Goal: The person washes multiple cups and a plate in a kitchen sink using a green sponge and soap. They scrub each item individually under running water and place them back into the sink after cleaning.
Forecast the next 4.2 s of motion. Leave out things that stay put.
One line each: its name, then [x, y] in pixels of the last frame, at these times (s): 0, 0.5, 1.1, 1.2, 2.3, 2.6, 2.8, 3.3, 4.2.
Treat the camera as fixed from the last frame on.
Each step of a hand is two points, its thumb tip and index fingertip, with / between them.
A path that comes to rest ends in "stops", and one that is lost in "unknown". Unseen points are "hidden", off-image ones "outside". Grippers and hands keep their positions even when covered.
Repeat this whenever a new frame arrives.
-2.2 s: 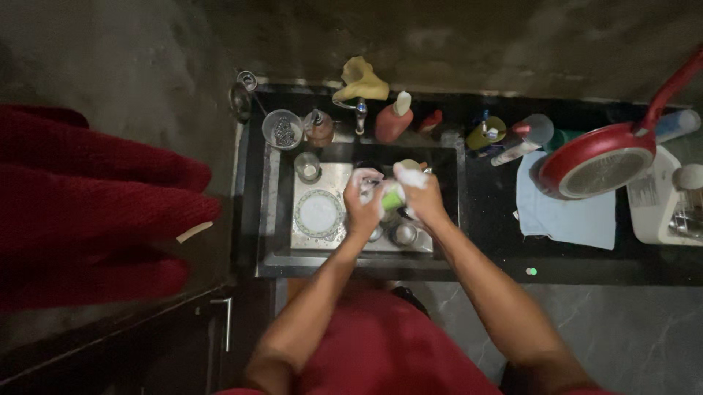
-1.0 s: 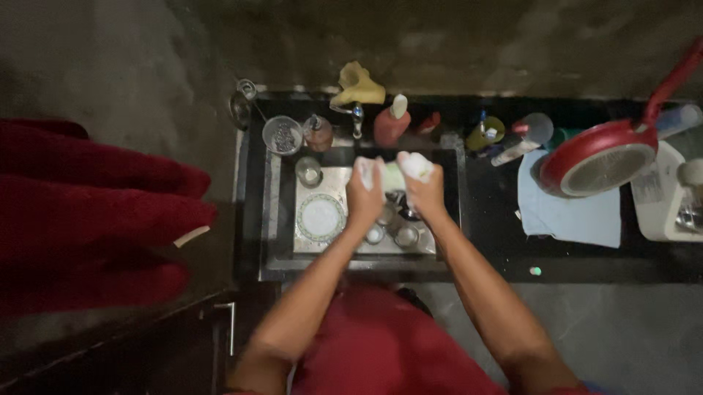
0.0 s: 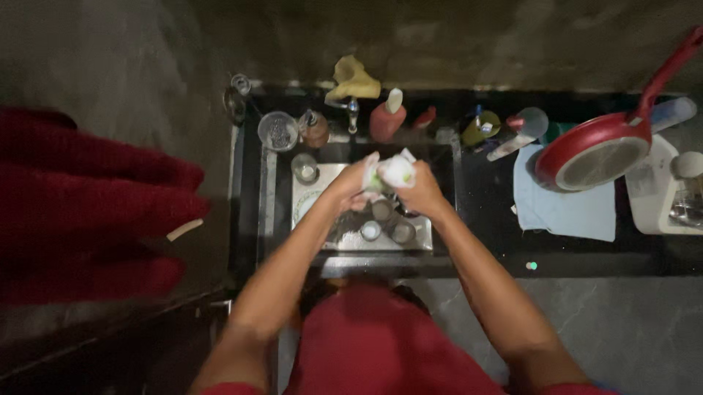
green soapy sponge: [387, 177] [394, 166] [387, 188] [388, 187] [399, 199] [405, 168] [409, 158] [391, 168] [408, 204]
small clear drinking glass: [377, 181] [387, 171] [383, 192] [385, 189] [393, 170] [373, 165] [376, 166] [376, 181] [343, 175]
left hand: [374, 153]/[381, 176] [404, 172]/[386, 158] [381, 161]/[400, 165] [378, 164]/[393, 163] [398, 169]/[386, 154] [383, 160]/[363, 152] [388, 161]/[372, 155] [385, 177]/[371, 169] [355, 178]/[339, 161]
right hand: [386, 178]/[389, 176] [409, 141]/[410, 148] [380, 156]/[383, 156] [386, 147]/[390, 150] [415, 150]/[397, 150] [405, 175]/[408, 157] [393, 186]/[409, 155] [401, 151]/[404, 149] [412, 195]/[413, 198]

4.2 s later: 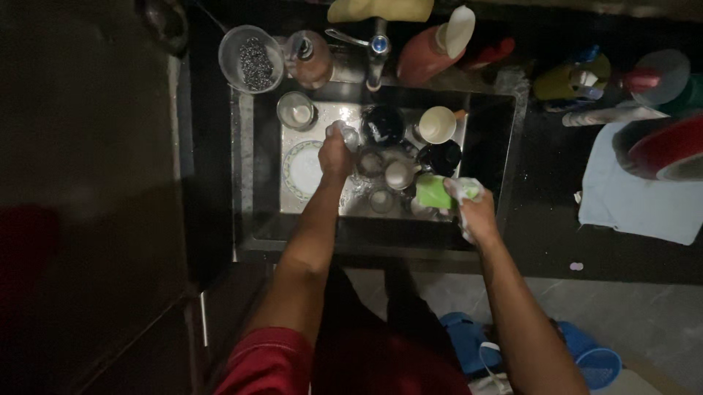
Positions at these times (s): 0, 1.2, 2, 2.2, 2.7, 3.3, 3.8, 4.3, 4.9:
green soapy sponge: [437, 192] [444, 185] [499, 172] [506, 101] [503, 63] [460, 149] [453, 247] [408, 255] [394, 240]
tall clear drinking glass: [297, 111] [291, 135] [380, 185] [409, 117] [435, 68] [411, 168] [393, 191] [352, 170] [362, 187]
left hand: [364, 140]/[343, 112] [307, 137]/[303, 143] [392, 158]/[396, 156] [439, 145]/[418, 94] [465, 111]/[440, 39] [432, 187]/[445, 132] [448, 204]/[470, 175] [354, 153]/[370, 159] [362, 177]/[374, 185]
right hand: [446, 181]/[446, 182] [459, 177]/[456, 175] [506, 136]/[500, 122] [486, 44]/[503, 31] [473, 14]/outside [491, 157]/[480, 136] [464, 274]/[463, 234] [395, 275]/[391, 250] [400, 244]/[384, 221]

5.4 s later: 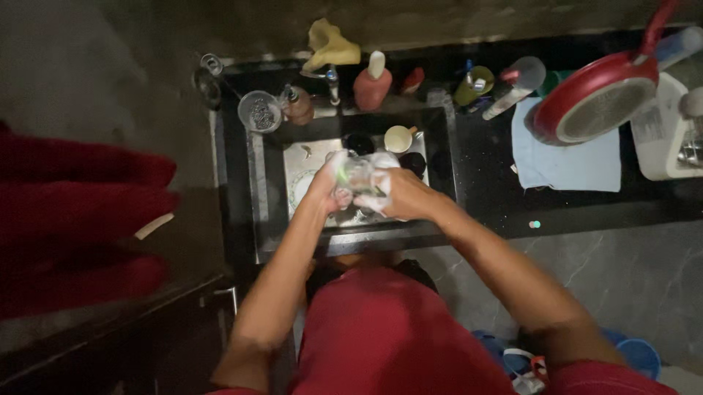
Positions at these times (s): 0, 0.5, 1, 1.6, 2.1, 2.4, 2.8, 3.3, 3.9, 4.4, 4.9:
green soapy sponge: [351, 178] [358, 185] [353, 187] [361, 162] [360, 163] [363, 154] [344, 165] [374, 151] [369, 127] [385, 160] [381, 141]
tall clear drinking glass: [358, 178] [361, 182] [345, 188] [343, 160] [347, 162] [342, 155] [353, 164] [373, 171] [356, 163] [356, 155] [371, 169]
left hand: [344, 147]/[353, 170] [342, 156]/[354, 168] [337, 153]/[344, 155] [342, 147]/[339, 142] [338, 146]/[339, 144] [342, 146]/[332, 139] [347, 136]/[359, 164] [374, 159]/[366, 137] [355, 144]/[348, 131] [375, 158]/[354, 128] [383, 191]/[369, 138]
right hand: [359, 203]/[353, 185] [364, 204]/[352, 180] [351, 215]/[339, 180] [360, 150]/[357, 143] [364, 158]/[364, 149] [360, 144]/[356, 142] [349, 178]/[351, 168] [373, 114]/[380, 123] [369, 148]/[377, 126] [385, 149]/[379, 143] [380, 158]/[384, 145]

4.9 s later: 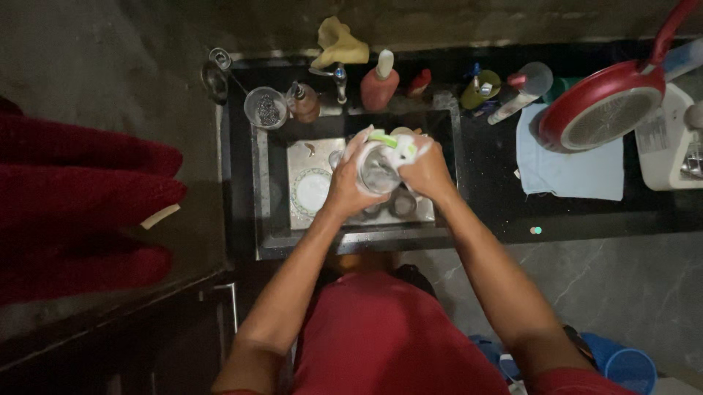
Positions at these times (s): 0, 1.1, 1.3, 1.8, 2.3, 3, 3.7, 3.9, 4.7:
green soapy sponge: [388, 142] [402, 128] [391, 141] [367, 151] [355, 166] [357, 190] [390, 154] [397, 156] [434, 143]
tall clear drinking glass: [378, 169] [366, 162] [372, 176] [355, 158] [363, 161] [370, 178] [335, 176] [316, 166] [349, 188]
left hand: [388, 191]/[377, 138] [374, 153]/[372, 144] [374, 180]/[378, 159] [347, 161]/[363, 144] [351, 145]/[369, 153] [369, 174]/[376, 162] [347, 195]/[337, 168] [338, 179]/[318, 161] [345, 206]/[345, 174]
right hand: [387, 158]/[391, 145] [418, 149]/[416, 130] [420, 152]/[404, 137] [396, 147]/[401, 130] [392, 180]/[383, 163] [381, 183]/[378, 173] [403, 150]/[403, 144] [406, 151]/[410, 147] [431, 139]/[434, 127]

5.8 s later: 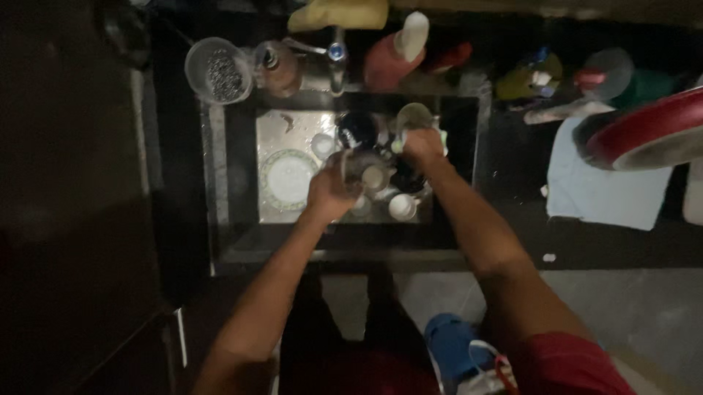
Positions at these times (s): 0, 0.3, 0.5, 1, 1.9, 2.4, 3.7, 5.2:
green soapy sponge: [409, 142] [417, 138] [430, 129] [426, 132] [421, 141] [406, 196] hidden hidden
orange mug with cream interior: [415, 120] [415, 120] [413, 124] [408, 144] [371, 204] [355, 205] [326, 191] [333, 190]
left hand: [361, 191]/[345, 152] [372, 180]/[356, 147] [380, 180]/[366, 152] [419, 180]/[390, 135] [374, 185]/[381, 174] [337, 189]/[348, 180] [308, 165]/[329, 178] [292, 188]/[311, 179]
right hand: [406, 147]/[407, 146] [412, 143]/[416, 119] [413, 130]/[433, 125] [422, 147]/[431, 134] [429, 113]/[429, 111] [398, 214]/[389, 189] [307, 250]/[305, 231] [342, 168]/[350, 178]

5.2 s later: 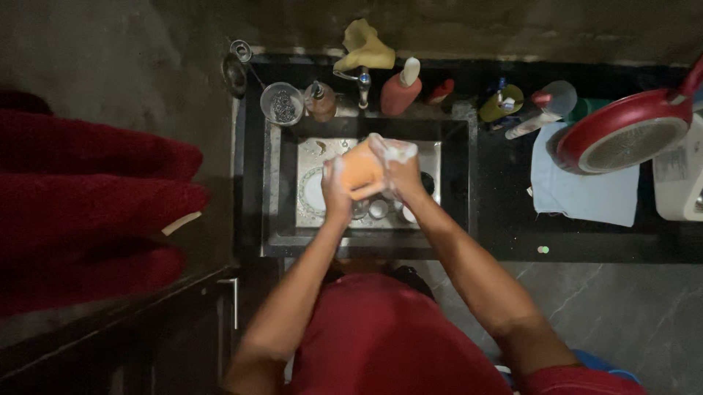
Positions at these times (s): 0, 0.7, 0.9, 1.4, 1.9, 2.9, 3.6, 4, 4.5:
green soapy sponge: hidden hidden hidden [373, 155] [375, 135] [374, 147] [374, 165] [390, 160] [423, 161]
orange mug with cream interior: [361, 170] [368, 178] [370, 175] [363, 158] [387, 178] [348, 160] [354, 179] [359, 174] [396, 173]
left hand: [337, 158]/[348, 157] [360, 153]/[361, 164] [355, 148]/[367, 160] [347, 149]/[366, 148] [387, 173]/[403, 181] [336, 136]/[346, 129] [354, 172]/[339, 151] [373, 190]/[358, 153] [402, 198]/[393, 153]
right hand: [369, 143]/[374, 154] [363, 146]/[374, 159] [368, 130]/[381, 135] [375, 174]/[377, 155] [401, 135]/[383, 130] [378, 152]/[381, 136] [387, 150]/[381, 149] [385, 164]/[377, 150] [420, 172]/[423, 164]

